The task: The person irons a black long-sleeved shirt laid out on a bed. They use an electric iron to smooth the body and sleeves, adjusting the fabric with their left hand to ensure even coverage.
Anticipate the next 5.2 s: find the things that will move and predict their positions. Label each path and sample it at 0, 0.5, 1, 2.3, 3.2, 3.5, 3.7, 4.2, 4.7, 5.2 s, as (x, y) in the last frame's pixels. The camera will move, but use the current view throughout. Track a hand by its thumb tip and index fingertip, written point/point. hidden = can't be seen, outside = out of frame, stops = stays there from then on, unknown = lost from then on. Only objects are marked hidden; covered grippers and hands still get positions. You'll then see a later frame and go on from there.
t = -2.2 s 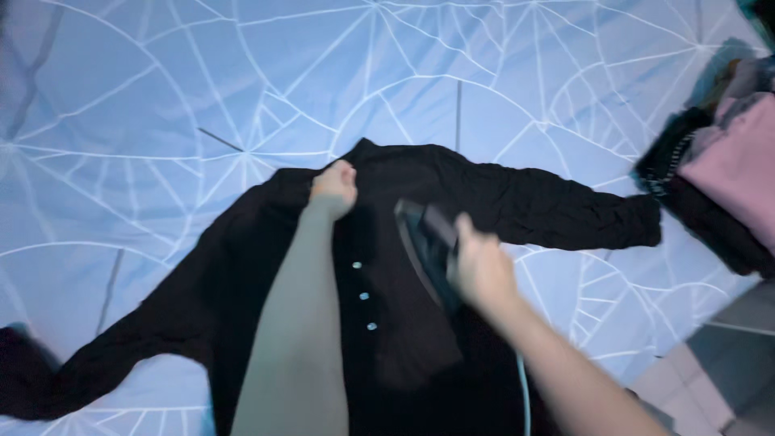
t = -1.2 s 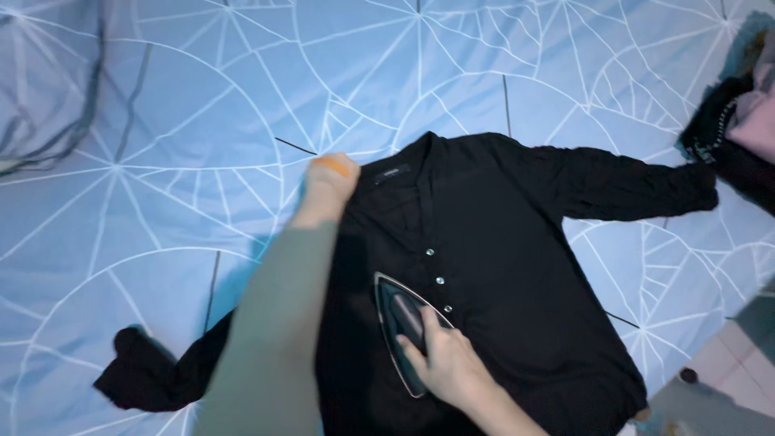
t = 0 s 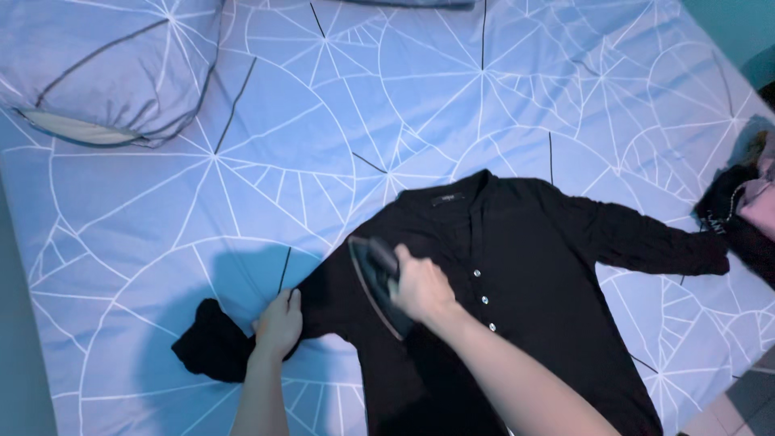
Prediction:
black electric iron: (381, 285) (366, 287) (405, 370) (406, 318) (299, 320) (236, 335) (243, 351) (238, 362) (220, 375) (211, 379)
black long-sleeved shirt: (487, 312) (489, 320) (490, 320) (459, 322) (438, 304) (428, 306) (414, 319) (414, 312) (427, 294) (426, 291)
left hand: (297, 292)/(295, 291) (289, 291)/(289, 292) (294, 284)/(294, 286) (107, 402)/(112, 391) (144, 423)/(114, 410) (127, 423)/(138, 416) (124, 422)/(142, 414) outside (144, 425)/(163, 415) (214, 423)/(194, 421)
right hand: (395, 285)/(402, 260) (381, 287)/(389, 262) (420, 376)/(430, 338) (411, 319)/(424, 300) (322, 310)/(303, 299) (261, 326)/(235, 302) (261, 335)/(241, 319) (260, 346)/(245, 329) (231, 357)/(212, 337) (227, 358)/(203, 340)

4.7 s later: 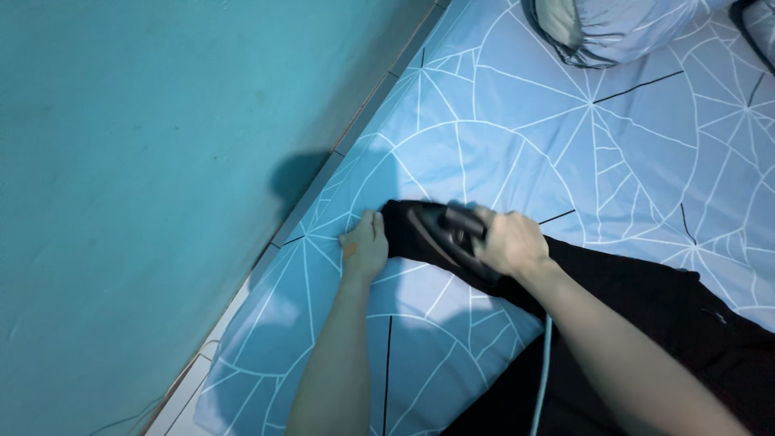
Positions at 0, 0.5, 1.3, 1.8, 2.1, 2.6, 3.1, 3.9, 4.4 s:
black electric iron: (454, 240) (448, 236) (446, 236) (433, 231) (431, 239) (464, 260) (460, 235) (444, 223) (485, 236)
black long-sleeved shirt: (624, 369) (632, 367) (633, 372) (623, 373) (626, 375) (631, 382) (632, 370) (640, 377) (642, 379)
left hand: (380, 214)/(380, 221) (408, 258)/(397, 243) (391, 262)/(371, 249) (377, 253)/(374, 248) (374, 254)/(367, 253) (395, 227)/(373, 213) (392, 195)/(384, 203) (374, 191)/(369, 200) (372, 190)/(369, 201)
right hand: (478, 238)/(475, 216) (475, 237)/(470, 211) (469, 228)/(467, 217) (452, 232)/(450, 214) (449, 240)/(446, 214) (492, 264)/(489, 247) (483, 236)/(478, 215) (470, 232)/(468, 206) (520, 247)/(515, 229)

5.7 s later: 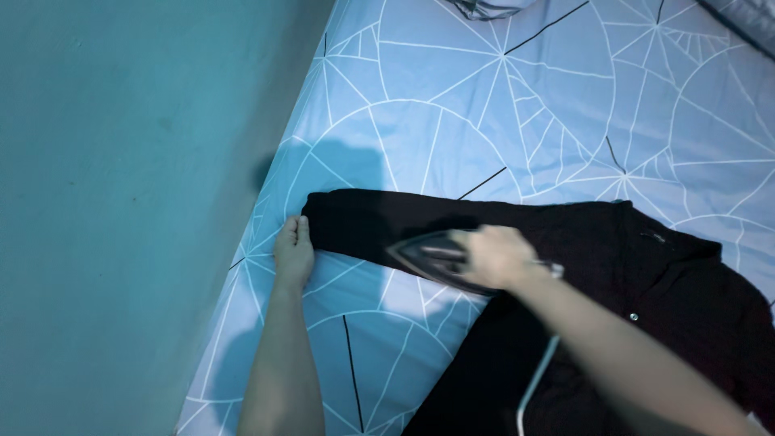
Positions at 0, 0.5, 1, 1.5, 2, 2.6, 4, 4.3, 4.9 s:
black electric iron: (441, 258) (516, 272) (395, 217) (361, 227) (337, 216) (326, 227) (486, 239) (484, 245) (489, 238)
black long-sleeved shirt: (593, 333) (591, 338) (575, 326) (573, 326) (548, 324) (522, 326) (561, 370) (593, 381) (601, 378)
left hand: (301, 219)/(307, 225) (296, 222)/(301, 225) (290, 221)/(296, 223) (300, 231)/(305, 235) (308, 256)/(297, 253) (299, 280)/(292, 285) (297, 216)/(281, 220) (307, 210)/(281, 222) (306, 201)/(298, 210)
right hand: (463, 274)/(458, 242) (530, 282)/(526, 248) (403, 225)/(402, 198) (370, 223)/(377, 200) (357, 220)/(357, 200) (343, 230)/(347, 208) (512, 254)/(515, 222) (514, 263)/(505, 234) (509, 253)/(514, 234)

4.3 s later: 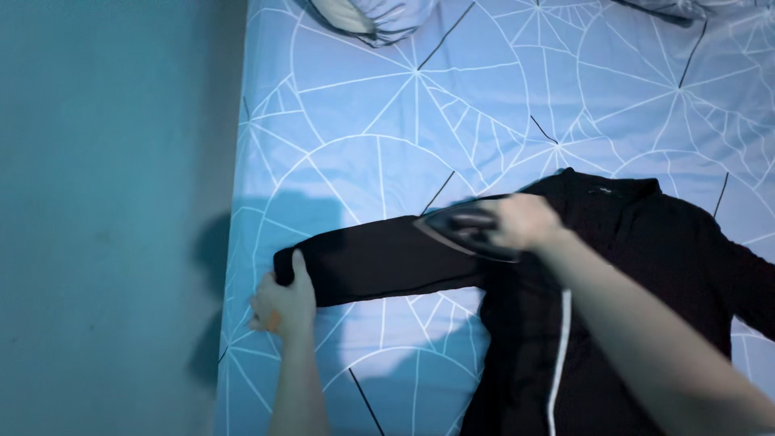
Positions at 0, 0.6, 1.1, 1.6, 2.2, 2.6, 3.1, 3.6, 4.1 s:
black electric iron: (467, 230) (470, 222) (531, 210) (503, 224) (508, 234) (508, 216) (517, 257) (529, 248) (540, 300)
black long-sleeved shirt: (599, 309) (605, 305) (611, 302) (600, 309) (600, 311) (593, 316) (602, 316) (605, 313) (608, 325)
left hand: (300, 257)/(279, 277) (296, 250)/(290, 261) (291, 247)/(285, 254) (344, 248)/(332, 237) (359, 237)/(354, 241) (360, 236)/(353, 241) (360, 235)/(355, 239) (360, 236)/(354, 240) (366, 233)/(357, 233)
right hand: (499, 236)/(482, 214) (491, 230)/(489, 212) (552, 209)/(540, 187) (517, 222)/(512, 203) (533, 227)/(520, 206) (531, 213)/(527, 198) (543, 260)/(544, 240) (528, 234)/(552, 226) (551, 290)/(569, 262)

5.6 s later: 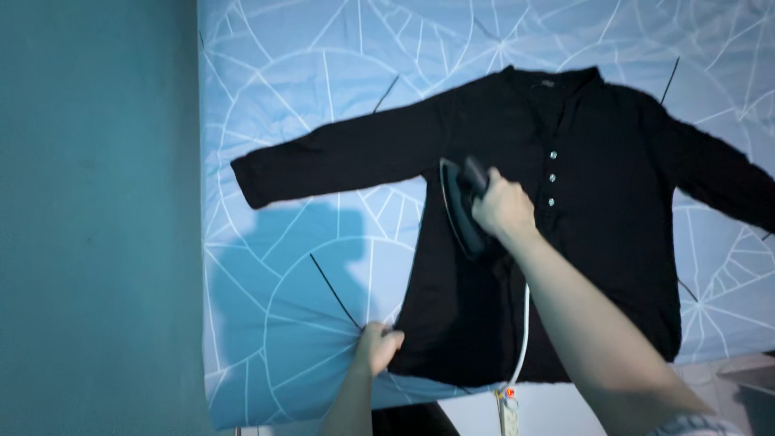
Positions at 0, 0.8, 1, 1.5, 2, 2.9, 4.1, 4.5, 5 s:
black electric iron: (466, 203) (434, 236) (437, 270) (440, 222) (429, 222) (493, 264) (504, 284) (529, 372) (528, 354)
black long-sleeved shirt: (545, 218) (538, 214) (538, 223) (541, 225) (540, 226) (578, 227) (573, 247) (576, 263) (557, 260)
left hand: (396, 336)/(393, 341) (397, 334)/(393, 345) (396, 335)/(393, 346) (395, 337)/(392, 349) (395, 340)/(391, 351) (443, 361)/(431, 363) (456, 342)/(433, 335) (453, 331)/(440, 339) (454, 328)/(435, 335)
right hand: (472, 199)/(482, 182) (443, 229)/(454, 214) (451, 273)/(467, 244) (449, 217)/(466, 188) (444, 216)/(456, 190) (509, 266)/(523, 246) (517, 283)/(531, 266) (532, 355)/(556, 355) (535, 338)/(557, 335)

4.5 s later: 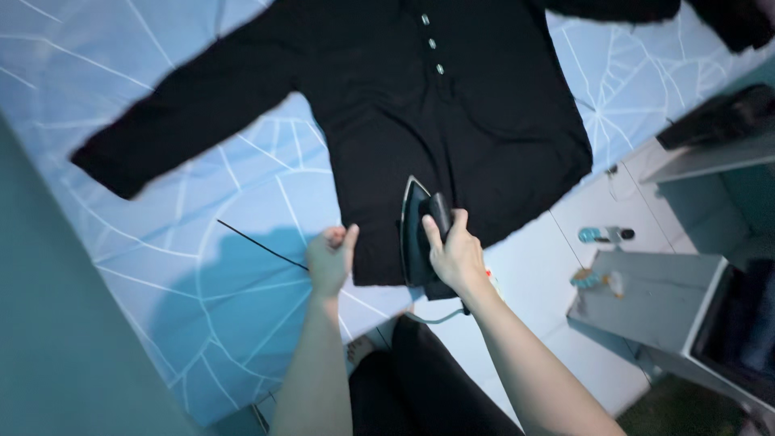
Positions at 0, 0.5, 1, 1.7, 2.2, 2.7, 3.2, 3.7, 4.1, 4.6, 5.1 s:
black electric iron: (426, 234) (419, 217) (451, 190) (376, 161) (336, 122) (274, 38) outside outside outside (315, 42) (244, 74)
black long-sleeved shirt: (442, 109) (428, 115) (430, 97) (420, 101) (426, 101) (413, 96) stops
left hand: (352, 227)/(344, 239) (353, 224)/(338, 237) (345, 230)/(342, 235) (324, 241)/(326, 247) (320, 247)/(320, 253) (143, 66)/(123, 41) (148, 76)/(124, 43) (154, 84)/(130, 47) (158, 88)/(133, 53) (159, 90)/(136, 57) (159, 83)/(131, 46)
right hand: (422, 216)/(448, 208) (419, 200)/(443, 188) (457, 170)/(478, 171) (377, 147)/(398, 134) (330, 103)/(357, 80) (277, 28)/(295, 3) outside outside outside (320, 47)/(346, 16) (254, 82)/(273, 50)

